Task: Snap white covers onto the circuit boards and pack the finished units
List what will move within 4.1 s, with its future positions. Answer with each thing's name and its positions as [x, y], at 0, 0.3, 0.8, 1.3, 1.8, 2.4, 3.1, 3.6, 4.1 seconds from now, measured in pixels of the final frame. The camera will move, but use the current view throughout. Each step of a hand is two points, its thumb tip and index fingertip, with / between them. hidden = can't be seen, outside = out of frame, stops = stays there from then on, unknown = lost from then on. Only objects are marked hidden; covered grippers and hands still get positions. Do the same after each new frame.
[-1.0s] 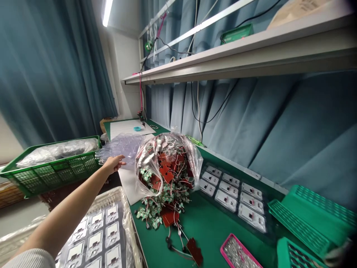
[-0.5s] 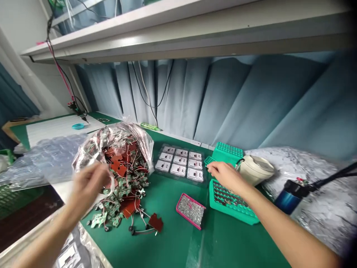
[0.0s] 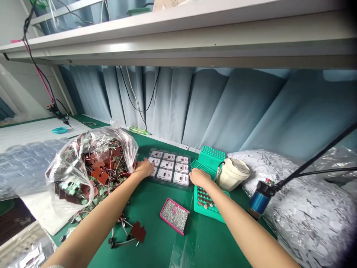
clear plastic tray of nine white units: [167, 166] [167, 162] [173, 161] outside outside stops
left hand: [155, 163]/[151, 160] [151, 158]/[148, 156] [144, 163]/[137, 150] outside outside outside outside outside outside
right hand: [189, 176]/[191, 174] [189, 173]/[192, 170] [210, 174]/[209, 175] outside outside outside outside outside outside

